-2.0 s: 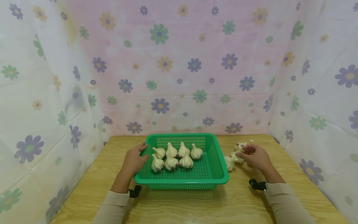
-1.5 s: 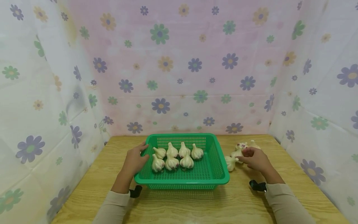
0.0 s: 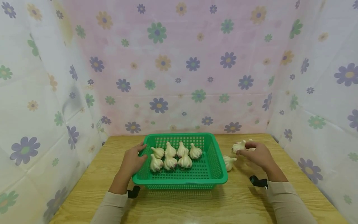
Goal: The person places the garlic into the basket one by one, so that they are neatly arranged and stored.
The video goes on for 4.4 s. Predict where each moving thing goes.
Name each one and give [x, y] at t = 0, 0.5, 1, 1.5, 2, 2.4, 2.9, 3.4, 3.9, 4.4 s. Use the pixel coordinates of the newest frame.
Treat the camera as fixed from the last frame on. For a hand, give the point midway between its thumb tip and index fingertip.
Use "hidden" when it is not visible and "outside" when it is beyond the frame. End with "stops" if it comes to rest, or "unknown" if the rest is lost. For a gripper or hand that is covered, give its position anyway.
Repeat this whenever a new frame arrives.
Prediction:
white garlic bulb: [238, 148] [238, 145] [233, 137] [225, 133] [215, 134] [207, 137] [199, 143] [195, 148] [197, 155] [197, 161]
right hand: [244, 148] [244, 144] [239, 137] [229, 133] [218, 135] [210, 138] [203, 143] [199, 147] [200, 154] [201, 159]

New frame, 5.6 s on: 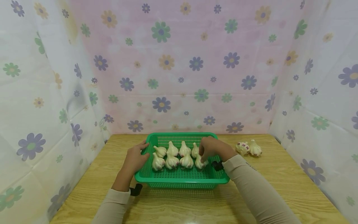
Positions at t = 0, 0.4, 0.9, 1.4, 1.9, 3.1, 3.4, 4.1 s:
right hand: [205, 161] [207, 160] [207, 158] [204, 150] [218, 135] [260, 135] [261, 141] [260, 147]

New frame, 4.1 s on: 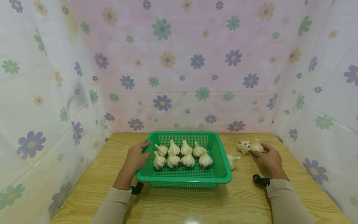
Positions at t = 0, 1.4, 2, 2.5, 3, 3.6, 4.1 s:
white garlic bulb: [257, 147] [261, 140] [258, 136] [254, 132] [244, 127] [230, 126] [219, 125]
right hand: [261, 146] [265, 141] [261, 137] [258, 134] [248, 129] [234, 128] [222, 127]

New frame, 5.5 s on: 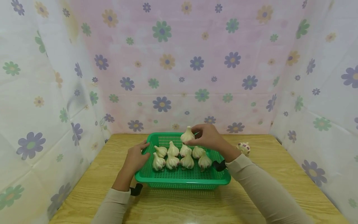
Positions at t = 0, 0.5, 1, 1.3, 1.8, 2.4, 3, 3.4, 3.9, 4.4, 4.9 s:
white garlic bulb: [188, 136] [175, 147] [167, 160] [162, 164] [159, 170] [158, 172] [159, 175] stops
right hand: [190, 139] [178, 149] [170, 162] [173, 165] [168, 172] [162, 174] [161, 174] [160, 172] [165, 165] [180, 149] [202, 140]

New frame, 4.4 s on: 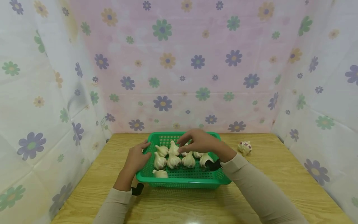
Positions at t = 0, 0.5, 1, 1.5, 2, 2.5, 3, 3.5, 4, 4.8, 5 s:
garlic bulb with purple-spotted base: [244, 147] [244, 147] [244, 147] [244, 147] [244, 147] [244, 147] [245, 147] [244, 147] [246, 147] [248, 142] [249, 140]
right hand: [181, 149] [203, 139] [224, 138] [246, 133] [258, 136] [257, 143] [256, 146] [252, 146] [252, 147] [251, 143] [253, 141]

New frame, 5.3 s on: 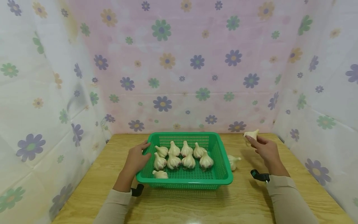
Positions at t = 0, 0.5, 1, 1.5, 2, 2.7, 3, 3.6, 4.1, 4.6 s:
garlic bulb with purple-spotted base: [251, 136] [253, 134] [252, 130] [248, 126] [238, 122] [225, 122] [217, 126] [205, 132] [196, 139] [189, 149]
right hand: [256, 136] [257, 135] [256, 130] [253, 126] [243, 123] [228, 123] [221, 126] [208, 133] [199, 142] [193, 150]

